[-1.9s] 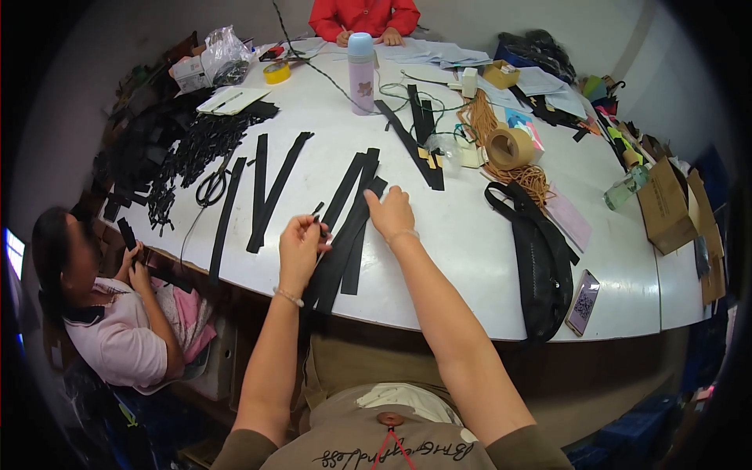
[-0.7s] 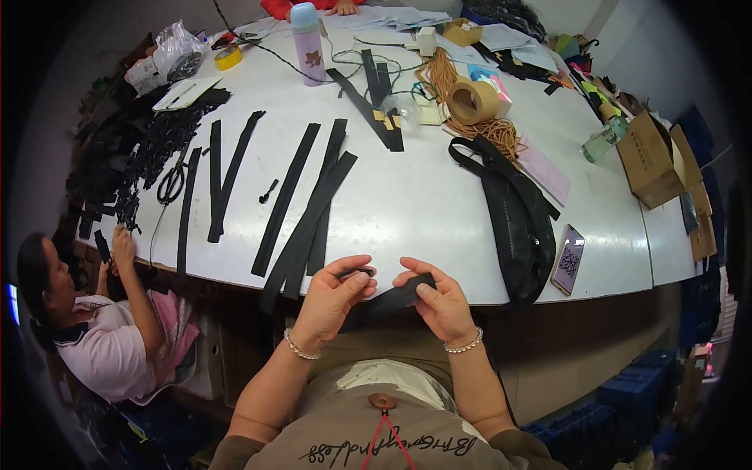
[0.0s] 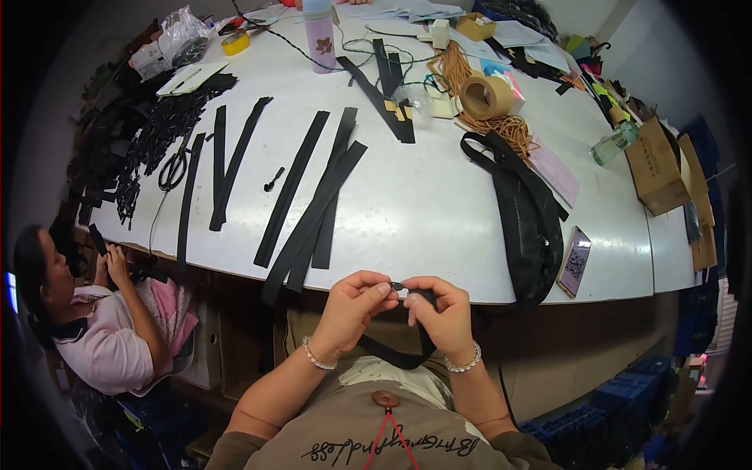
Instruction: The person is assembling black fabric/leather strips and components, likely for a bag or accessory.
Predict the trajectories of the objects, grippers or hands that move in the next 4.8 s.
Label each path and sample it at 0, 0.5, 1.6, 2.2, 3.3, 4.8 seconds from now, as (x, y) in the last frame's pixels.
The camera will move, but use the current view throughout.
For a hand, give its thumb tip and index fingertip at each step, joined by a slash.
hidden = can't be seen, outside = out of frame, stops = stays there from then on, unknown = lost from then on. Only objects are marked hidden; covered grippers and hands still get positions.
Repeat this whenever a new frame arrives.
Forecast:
black zipper tape strip: (411, 356) (413, 357) (411, 355) (414, 354) (395, 330) (394, 340)
black zipper slider with pull tab: (395, 287) (396, 291) (398, 279) (377, 228) stops
left hand: (384, 286)/(389, 281) (393, 298)/(390, 287) (393, 277)/(392, 264) (381, 247)/(390, 237) (393, 293)/(395, 285) (395, 300)/(403, 301)
right hand: (411, 297)/(406, 289) (404, 300)/(402, 288) (409, 297)/(407, 281) (417, 290)/(412, 276) (403, 300)/(405, 281) (406, 302)/(407, 315)

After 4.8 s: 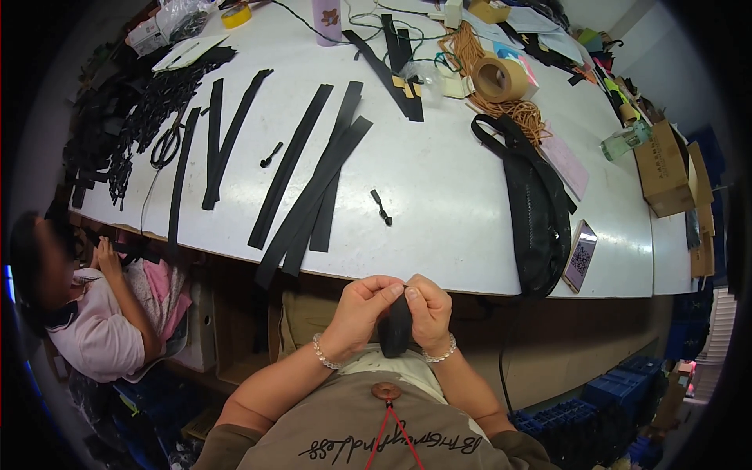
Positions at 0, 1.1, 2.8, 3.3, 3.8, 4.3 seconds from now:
black zipper tape strip: (395, 329) (393, 321) (400, 326) (398, 335) (391, 347) (389, 346)
black zipper slider with pull tab: (382, 208) (382, 208) (392, 270) (394, 271) (395, 277) (400, 271)
left hand: (397, 287)/(405, 288) (388, 277)/(391, 278) (383, 268)/(391, 262) (383, 268)/(395, 265) (387, 276)/(393, 271) (394, 279)/(399, 262)
right hand: (409, 290)/(409, 303) (400, 289)/(397, 291) (402, 289)/(403, 290) (405, 287)/(404, 289) (406, 287)/(405, 293) (405, 284)/(405, 284)

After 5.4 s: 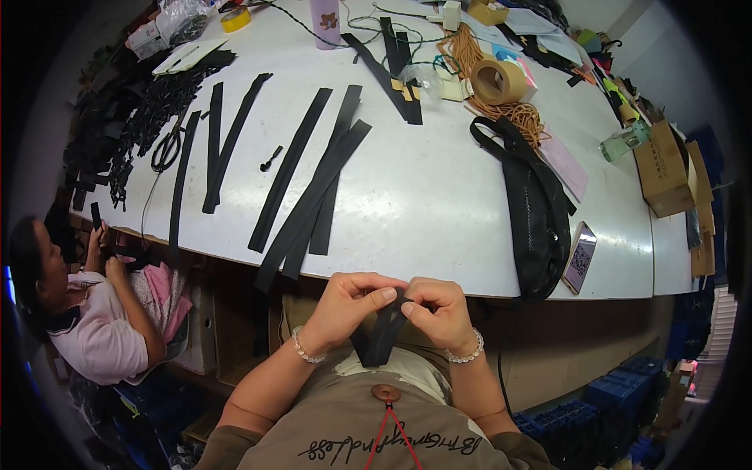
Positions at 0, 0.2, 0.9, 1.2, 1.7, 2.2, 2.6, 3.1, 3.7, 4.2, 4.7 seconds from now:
black zipper tape strip: (380, 341) (377, 341) (374, 340) (379, 338) (384, 339) (386, 340) (390, 334) (379, 332) (377, 341) (381, 343) (372, 324)
black zipper slider with pull tab: hidden hidden (399, 289) (395, 282) (398, 289) (398, 293) (394, 287) (391, 285) (392, 292) (394, 294) (381, 260)
left hand: (395, 292)/(405, 286) (394, 295)/(405, 289) (391, 295)/(400, 284) (388, 286)/(397, 277) (391, 293)/(403, 286) (390, 301)/(399, 290) (390, 299)/(398, 278) (385, 293)/(387, 277) (385, 296)/(388, 289) (387, 299)/(390, 292) (377, 271)/(380, 261)
right hand: (406, 307)/(414, 311) (404, 310)/(413, 315) (401, 303)/(409, 310) (402, 290)/(400, 295) (403, 294)/(408, 301) (403, 300)/(407, 304) (407, 291)/(406, 294) (400, 294)/(398, 297) (396, 301)/(403, 309) (396, 302)/(401, 310) (393, 276)/(394, 279)

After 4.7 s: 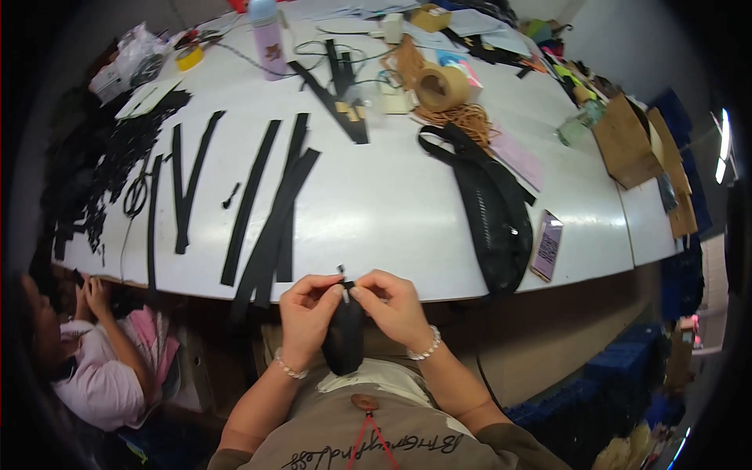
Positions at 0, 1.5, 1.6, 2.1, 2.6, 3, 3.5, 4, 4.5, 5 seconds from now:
black zipper tape strip: (344, 341) (374, 337) (367, 339) (362, 331) (354, 341) (359, 346) (357, 348) (353, 352) (360, 342) (361, 340)
black zipper slider with pull tab: (344, 280) (382, 268) (375, 270) (369, 292) (358, 298) (363, 306) (362, 318) (353, 310) (344, 302) (351, 314)
left hand: (341, 290)/(343, 281) outside outside (361, 307)/(352, 289) (347, 309)/(348, 300) (353, 319)/(355, 308) (353, 327)/(358, 314) (350, 330)/(355, 320) (353, 331)/(350, 320) (358, 346)/(355, 341)
right hand: (357, 293)/(359, 296) (393, 273)/(392, 278) (389, 278)/(388, 280) (377, 292)/(378, 287) (366, 306)/(367, 301) (372, 315)/(369, 316) (370, 322)/(376, 325) (364, 323)/(367, 328) (363, 322)/(365, 318) (369, 337)/(370, 326)

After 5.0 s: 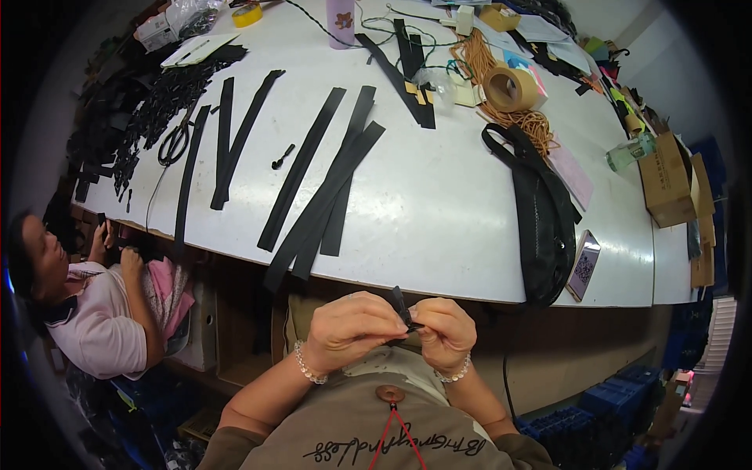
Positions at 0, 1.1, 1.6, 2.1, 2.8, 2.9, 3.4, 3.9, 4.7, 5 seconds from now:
black zipper tape strip: (405, 329) (396, 341) (393, 327) stops
black zipper slider with pull tab: (399, 301) (400, 324) (402, 297) stops
left hand: (400, 334)/(400, 330) (393, 330)/(398, 322) (395, 302)/(396, 297) (393, 302)/(395, 300) (394, 302)/(396, 301) (395, 299)/(398, 298) (393, 301)/(398, 304) (396, 299)/(401, 306) (393, 300)/(397, 300) (394, 300)/(394, 298)
right hand: (414, 327)/(415, 316) (404, 329)/(403, 332) (408, 306)/(405, 312) (409, 303)/(406, 306) stops

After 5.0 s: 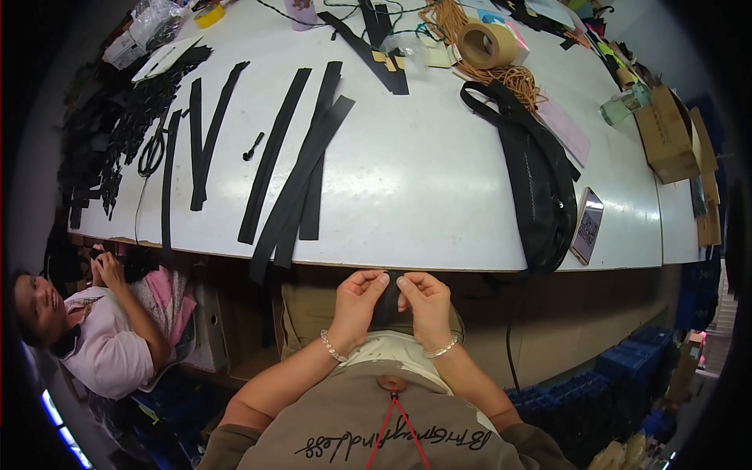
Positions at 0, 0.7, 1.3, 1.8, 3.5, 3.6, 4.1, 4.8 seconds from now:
black zipper slider with pull tab: (394, 276) (394, 279) (392, 285) (394, 293) (396, 287) (394, 286) stops
left hand: (385, 279)/(386, 277) (386, 280)/(390, 280) (380, 302)/(381, 301) (386, 304)/(383, 298) (389, 296)/(387, 289) (388, 297)/(385, 291) (390, 300)/(386, 295) (387, 292)/(384, 292)
right hand: (401, 280)/(400, 281) (404, 277)/(404, 278) (403, 302)/(405, 297) (403, 303)/(405, 297) (402, 297)/(405, 290) (403, 298)/(405, 289) (403, 301)/(402, 297) (398, 289)/(397, 292)

